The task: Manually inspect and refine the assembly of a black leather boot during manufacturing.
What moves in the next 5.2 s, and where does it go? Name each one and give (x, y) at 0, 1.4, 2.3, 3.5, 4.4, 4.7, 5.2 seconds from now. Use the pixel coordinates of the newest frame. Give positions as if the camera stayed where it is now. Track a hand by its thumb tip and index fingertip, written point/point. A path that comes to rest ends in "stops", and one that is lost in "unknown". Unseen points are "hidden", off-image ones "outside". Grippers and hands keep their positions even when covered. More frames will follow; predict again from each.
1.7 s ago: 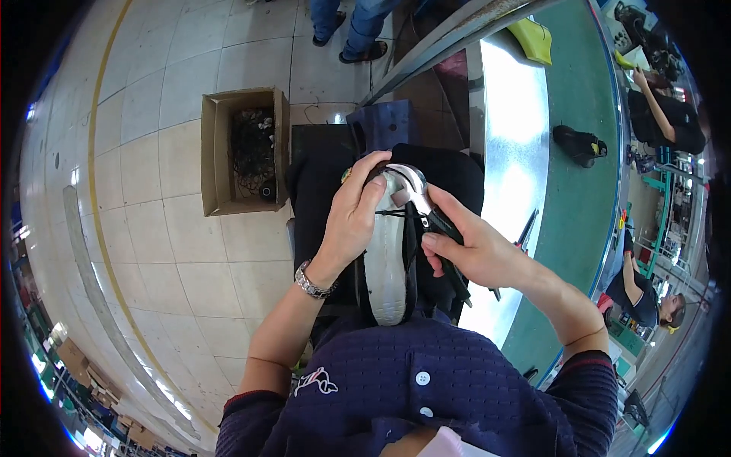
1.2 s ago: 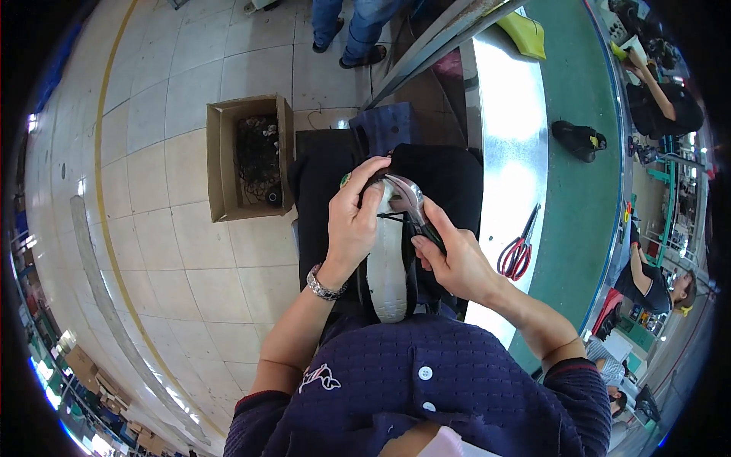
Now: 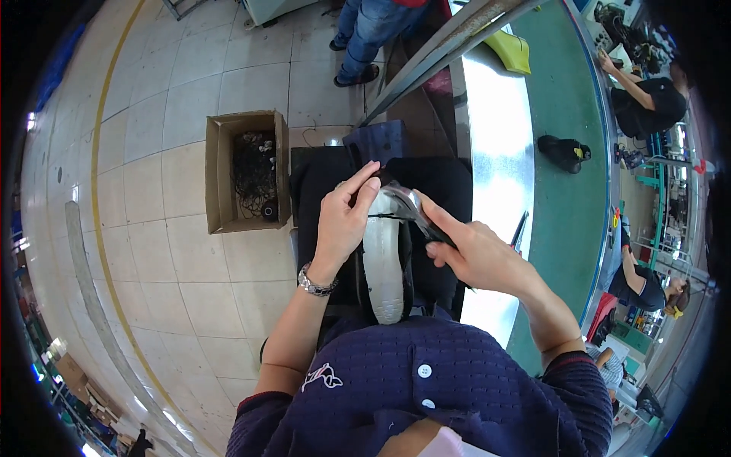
black leather boot with white insole: (385, 249) (382, 246) (367, 249) (392, 270) (417, 274) (414, 274) (404, 270)
green-handled lasting pliers: (423, 221) (396, 182) (358, 198) (452, 296) (451, 300) (449, 302) (454, 313)
left hand: (375, 181)/(375, 167) (376, 213)/(361, 167) (377, 255)/(341, 203) (399, 247)/(394, 224) (432, 251)/(413, 239) (428, 250)/(411, 236) (420, 241)/(409, 233)
right hand: (434, 247)/(422, 195) (424, 209)/(397, 157) (377, 191)/(367, 174) (430, 306)/(426, 277) (447, 279)/(439, 289) (444, 278)/(438, 281) (437, 288)/(432, 295)

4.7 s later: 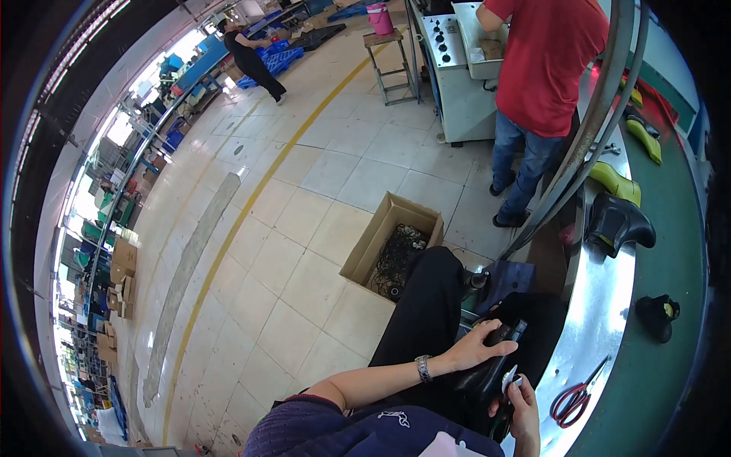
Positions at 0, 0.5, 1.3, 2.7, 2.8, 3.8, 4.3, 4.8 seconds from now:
black leather boot with white insole: (489, 368) (484, 356) (477, 370) (472, 370) (472, 370) (477, 364) (473, 370) (478, 350)
green-handled lasting pliers: (507, 395) (501, 401) (494, 403) (491, 403) (491, 403) (572, 376) stops
left hand: (511, 346)/(502, 338) (508, 332)/(502, 329) (500, 343)/(491, 347) (494, 345)/(484, 349) (494, 342)/(485, 347) (494, 334)/(491, 341) (496, 350)/(486, 350) (479, 323)/(487, 321)
right hand: (512, 382)/(505, 385) (503, 383)/(494, 392) (484, 393)/(495, 399) (478, 392)/(488, 405) (477, 391)/(484, 406) (484, 379)/(491, 366) (461, 384)/(483, 396) (485, 378)/(492, 357)

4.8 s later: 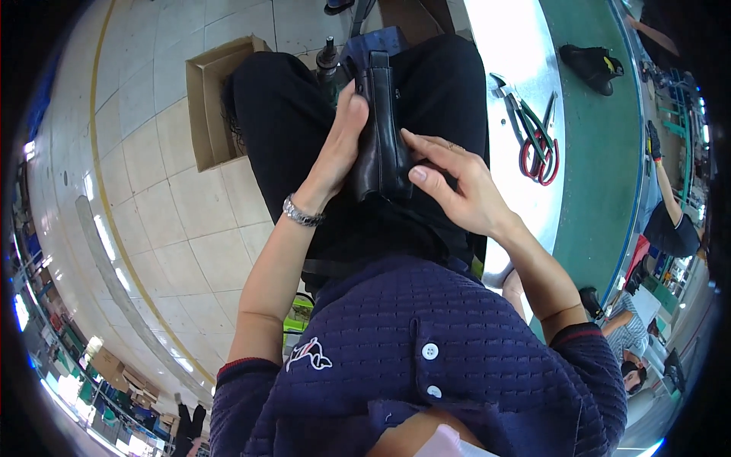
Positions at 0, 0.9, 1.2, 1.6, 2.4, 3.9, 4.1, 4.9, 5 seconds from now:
black leather boot with white insole: (380, 137) (362, 116) (298, 144) (311, 130) (346, 113) (353, 104) stops
red-handled scissors: (541, 143) (541, 143) (541, 143) (541, 143) (541, 143) (413, 136) (504, 136) (541, 169) (541, 169)
left hand: (356, 103)/(368, 97) (367, 196)/(344, 118) (286, 145)/(288, 133) (304, 93)/(305, 91) (315, 16)/(313, 17) (325, 51)/(319, 47) (314, 45)/(306, 40) (275, 77)/(250, 28) (365, 131)/(380, 92)

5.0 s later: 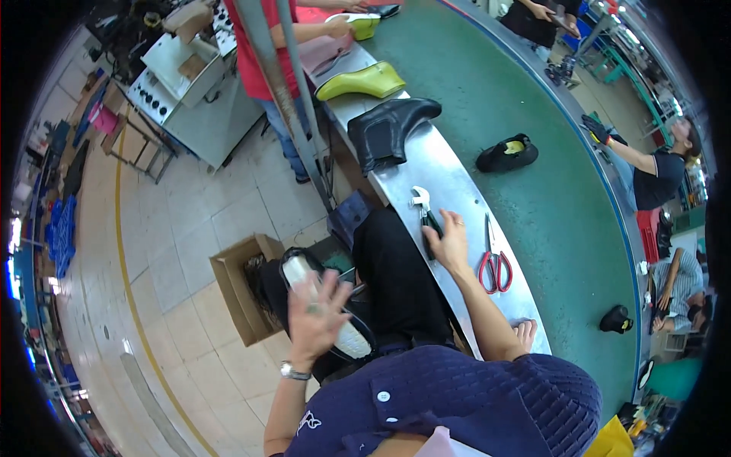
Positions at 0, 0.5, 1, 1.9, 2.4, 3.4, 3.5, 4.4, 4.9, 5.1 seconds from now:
black leather boot with white insole: (331, 311) (347, 231) (340, 227) (342, 225) (347, 231) (339, 237) (340, 236) (337, 230) (339, 236) (364, 226)
green-handled lasting pliers: (428, 219) (445, 247) (436, 248) (382, 212) (380, 226) (387, 208) (389, 190) (344, 200) (360, 264) (368, 243)
left hand: (343, 313)/(342, 288) (341, 218)/(341, 205) (340, 199)/(339, 194) (360, 244)/(324, 197) (364, 248)/(338, 211) (369, 245)/(347, 215) (368, 244)/(348, 214) (359, 244)/(338, 219) (313, 227)/(308, 206) (352, 266)/(337, 216)
right hand: (427, 229)/(443, 211) (438, 238)/(433, 239) (429, 248)/(430, 224) (379, 228)/(368, 203) (385, 243)/(372, 208) (391, 215)/(378, 182) (392, 213)/(378, 180) (355, 228)/(340, 185) (352, 265)/(339, 253) (375, 260)/(368, 235)

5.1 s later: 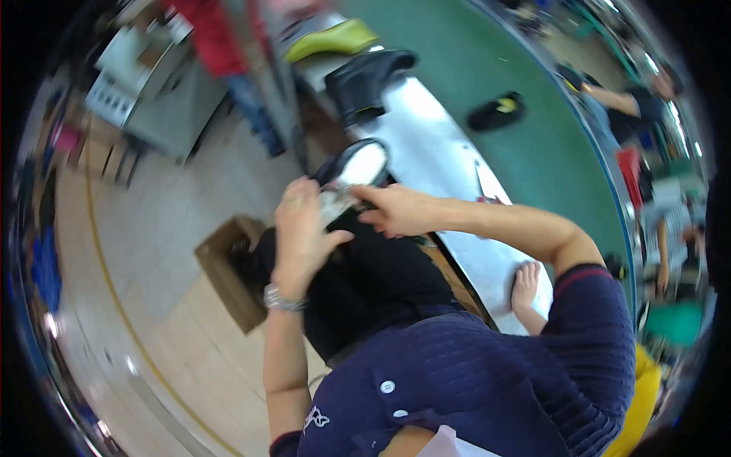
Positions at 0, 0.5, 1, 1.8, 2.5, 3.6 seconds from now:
black leather boot with white insole: (346, 185) (326, 202) (323, 202) (318, 206) (333, 243) (322, 275)
green-handled lasting pliers: (354, 202) (333, 157) (333, 174) (312, 205) (361, 202) (335, 304)
left hand: (340, 231)/(315, 181) (330, 220)/(313, 194) (326, 222)/(313, 202) (310, 243)/(286, 214) (332, 275)/(273, 249) (326, 309)/(309, 288)
right hand: (364, 219)/(351, 195) (350, 181)/(330, 135) (353, 194)/(319, 155) (333, 220)/(302, 184) (365, 214)/(346, 187) (367, 306)/(323, 295)

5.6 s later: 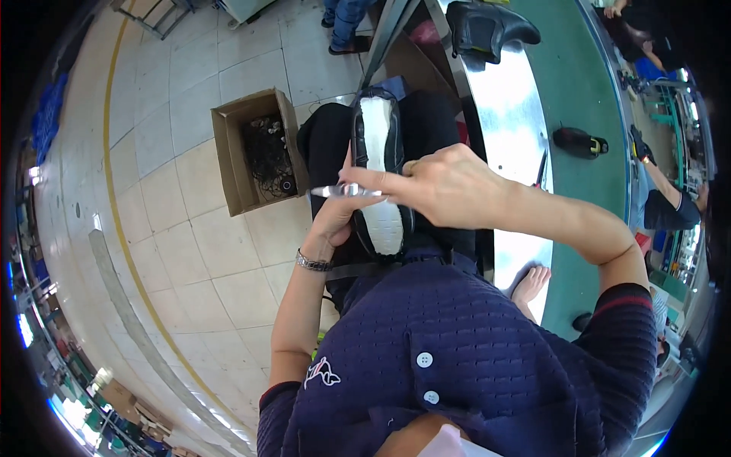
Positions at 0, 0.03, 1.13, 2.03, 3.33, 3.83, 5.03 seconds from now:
black leather boot with white insole: (379, 166) (381, 167) (382, 171) (386, 171) (407, 179) (411, 205) (410, 217)
green-handled lasting pliers: (360, 192) (362, 196) (374, 212) (377, 239) (473, 222) (458, 240) (450, 235)
left hand: (385, 199)/(357, 149) (385, 201)/(356, 148) (367, 195)/(351, 168) (391, 240)/(390, 228) (415, 235)/(370, 145) (417, 177)/(404, 169) (409, 177)/(407, 187)
right hand: (398, 196)/(353, 164) (392, 202)/(346, 170) (443, 193)/(364, 195) (422, 236)/(366, 224) (465, 221)/(457, 220) (444, 231)/(448, 256) (434, 237)/(469, 250)

